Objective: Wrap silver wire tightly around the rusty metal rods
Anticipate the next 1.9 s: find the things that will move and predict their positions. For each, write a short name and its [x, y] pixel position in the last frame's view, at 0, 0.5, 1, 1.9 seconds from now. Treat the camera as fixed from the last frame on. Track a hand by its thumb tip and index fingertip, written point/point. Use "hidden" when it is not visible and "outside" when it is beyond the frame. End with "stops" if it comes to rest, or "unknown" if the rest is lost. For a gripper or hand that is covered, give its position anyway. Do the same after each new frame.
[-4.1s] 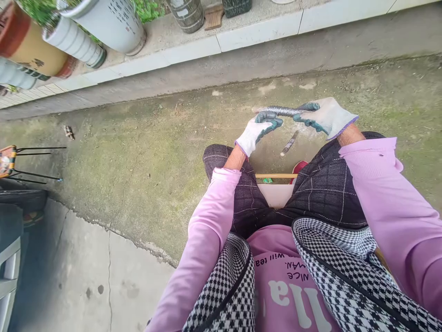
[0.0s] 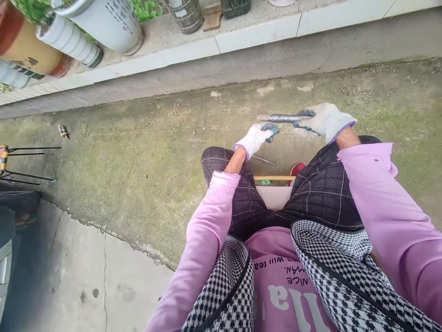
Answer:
rod wrapped with silver wire: [285, 118] [275, 63] [266, 62] [266, 71]
left hand: [276, 133]/[276, 132] [274, 80]/[272, 70] [272, 74]/[265, 69] [276, 78]/[268, 72]
right hand: [294, 127]/[297, 125] [274, 76]/[286, 82] [272, 66]/[278, 88] [271, 89]/[278, 81]

